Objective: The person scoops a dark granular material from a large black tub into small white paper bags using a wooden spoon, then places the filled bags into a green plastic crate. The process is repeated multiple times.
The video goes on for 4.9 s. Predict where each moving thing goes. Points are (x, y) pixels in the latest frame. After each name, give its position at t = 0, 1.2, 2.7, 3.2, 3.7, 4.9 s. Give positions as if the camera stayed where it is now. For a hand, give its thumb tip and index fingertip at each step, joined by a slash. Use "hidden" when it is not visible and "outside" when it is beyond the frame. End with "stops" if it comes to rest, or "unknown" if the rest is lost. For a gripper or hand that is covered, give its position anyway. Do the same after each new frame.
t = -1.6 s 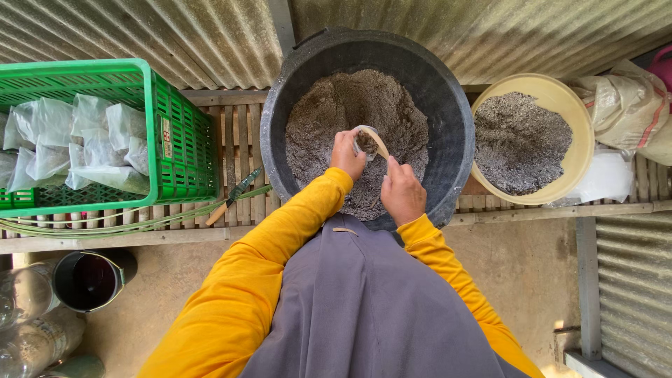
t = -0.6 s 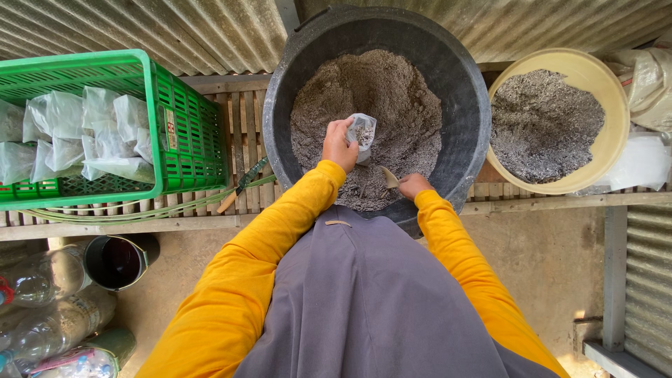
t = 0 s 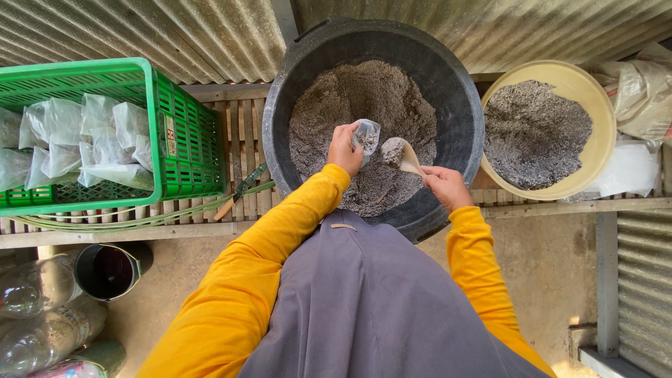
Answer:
wooden spoon: (406, 160) (383, 115) (390, 184) (410, 166) (386, 145) (400, 143)
left hand: (359, 146)/(358, 123) (362, 155)/(363, 135) (353, 150)/(353, 131) (362, 151)/(363, 130) (364, 151)/(360, 126) (351, 147)/(344, 122)
right hand: (426, 179)/(420, 169) (380, 136)/(382, 141) (395, 194)/(396, 187) (431, 178)/(424, 172) (400, 165)/(400, 149) (412, 156)/(410, 146)

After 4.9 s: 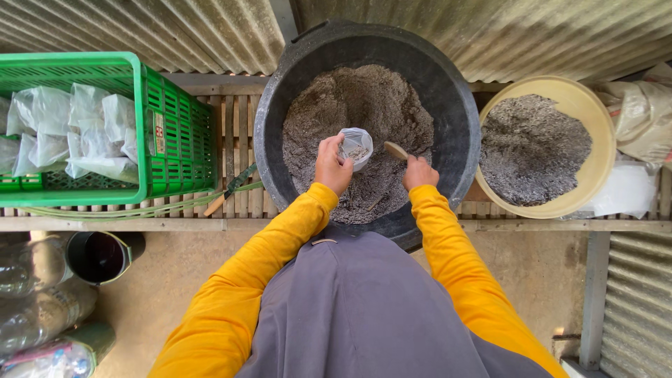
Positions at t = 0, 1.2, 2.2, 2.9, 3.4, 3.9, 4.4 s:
wooden spoon: (400, 153) (417, 154) (395, 175) (393, 193) (408, 169) (382, 158) (400, 142)
small translucent white bag: (356, 147) (376, 146) stops
left hand: (348, 159)/(342, 133) (368, 160)/(366, 135) (360, 160)/(358, 132) (359, 158)/(360, 135) (368, 163)/(366, 139) stops
right hand: (411, 168)/(410, 158) (436, 174)/(434, 163) (402, 189)/(404, 181) (407, 198)/(402, 194) (428, 186)/(420, 174) (389, 187)/(395, 168) (405, 175)/(416, 155)

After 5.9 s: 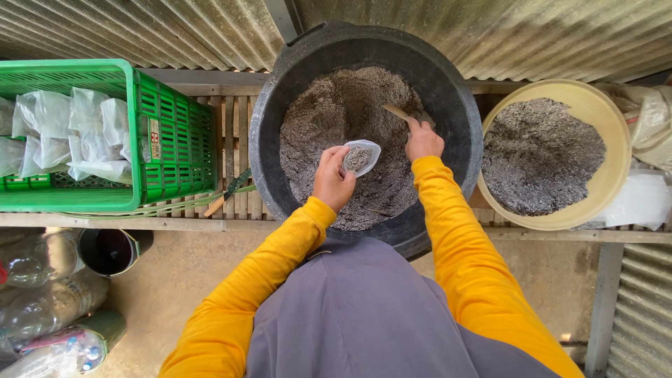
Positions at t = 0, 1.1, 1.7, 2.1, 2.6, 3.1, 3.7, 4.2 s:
wooden spoon: (402, 114) (399, 177) (393, 186) (371, 173) (429, 167) (396, 201) (380, 211) (388, 182)
small translucent white bag: (359, 158) (362, 160) (363, 171) (366, 174) (358, 165) stops
left hand: (349, 171)/(348, 147) (348, 167)/(352, 152) (361, 179)/(364, 160) (361, 182)/(363, 161) (346, 168)/(349, 148) (348, 173)/(349, 152) (341, 173)/(348, 159) (353, 176)/(354, 158)
right hand: (410, 134)/(410, 119) (408, 189)/(402, 180) (405, 198)/(404, 187) (382, 184)/(383, 183) (441, 192)/(449, 178) (392, 198)/(411, 208) (394, 216)/(389, 211) (408, 198)/(405, 187)

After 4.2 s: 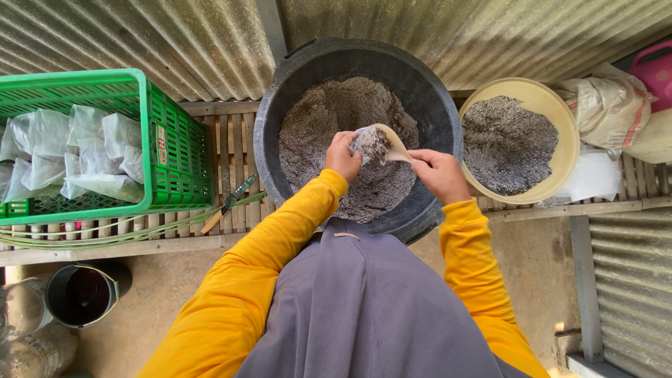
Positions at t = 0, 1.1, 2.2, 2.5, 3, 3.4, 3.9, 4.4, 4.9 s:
wooden spoon: (394, 150) (361, 122) (386, 203) (388, 192) (394, 155) (379, 149) (380, 133) (364, 118) (398, 168)
right hand: (415, 162)/(410, 154) (374, 141)/(381, 142) (397, 202)/(392, 197) (405, 193)/(397, 190) (412, 161)/(405, 156) (391, 162)/(393, 150) (389, 161)/(395, 144) (377, 136)/(381, 138) (410, 170)/(410, 171)

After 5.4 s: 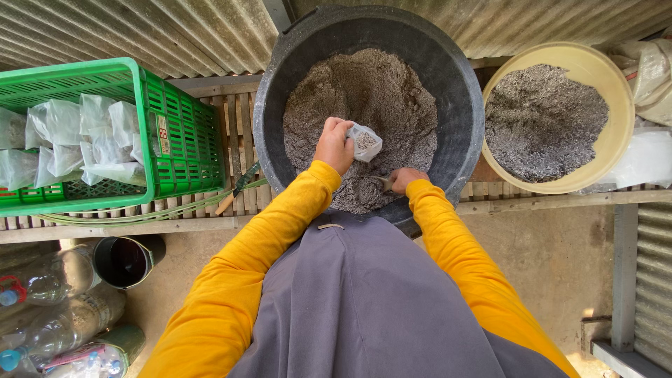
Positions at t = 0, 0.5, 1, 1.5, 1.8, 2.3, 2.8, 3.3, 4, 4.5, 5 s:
wooden spoon: (385, 184) (397, 184) (409, 158) (390, 150) (383, 150) (376, 158) (418, 138) (397, 178) (394, 183) (394, 144) (359, 142)
small translucent white bag: (363, 142) (369, 144) (367, 142) (370, 151) (373, 146) (367, 148) (345, 139) (350, 141) (358, 141) (363, 145) (350, 139)
left hand: (350, 139)/(351, 125) (354, 140)/(362, 128) (356, 142)/(366, 126) (362, 145)/(365, 125) (365, 148)/(371, 126) (368, 150)/(373, 134) (333, 134)/(337, 114) (337, 140)/(342, 122) (345, 141)/(353, 124) (352, 143)/(358, 120) (343, 139)/(346, 116)
right hand: (394, 188)/(391, 181) (411, 187)/(405, 183) (429, 165)/(421, 160) (404, 160)/(400, 153) (394, 151)/(394, 152) (379, 132)/(382, 132) (437, 131)/(447, 127) (391, 177)/(411, 179) (410, 187)/(405, 181) (407, 155)/(403, 145) (368, 173)/(375, 150)

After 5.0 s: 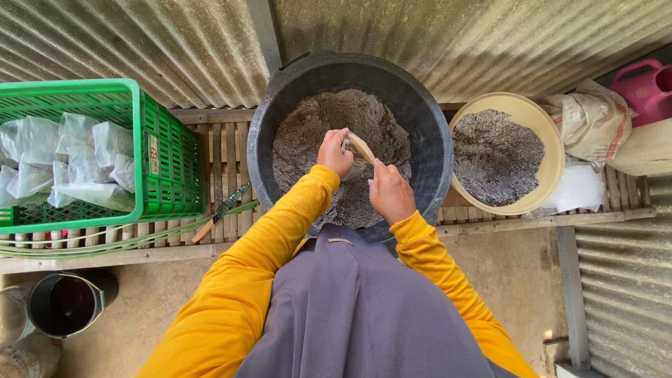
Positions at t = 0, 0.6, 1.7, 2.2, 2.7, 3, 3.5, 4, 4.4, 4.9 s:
wooden spoon: (363, 150) (371, 129) (369, 177) (376, 208) (397, 171) (380, 153) (378, 139) (385, 193) stops
small translucent white bag: (351, 150) (364, 159) (352, 151) (350, 157) (358, 154) (357, 156) (353, 150) (356, 153) (361, 156) (379, 134)
left hand: (345, 150)/(348, 129) (351, 163)/(358, 155) (336, 148)/(343, 135) (334, 154)/(340, 141) (346, 153)/(353, 137) (349, 155)/(350, 135) (343, 153)/(344, 133) (344, 157)/(347, 136) (345, 162)/(345, 155) (364, 128)/(364, 125)
right hand: (371, 179)/(378, 158) (373, 152)/(379, 154) (383, 186)/(381, 182) (384, 212)/(382, 207) (414, 177)/(405, 171) (394, 161)/(390, 152) (386, 171)/(393, 154) (379, 165)/(384, 160) (378, 141)/(382, 144) (408, 118)/(412, 122)

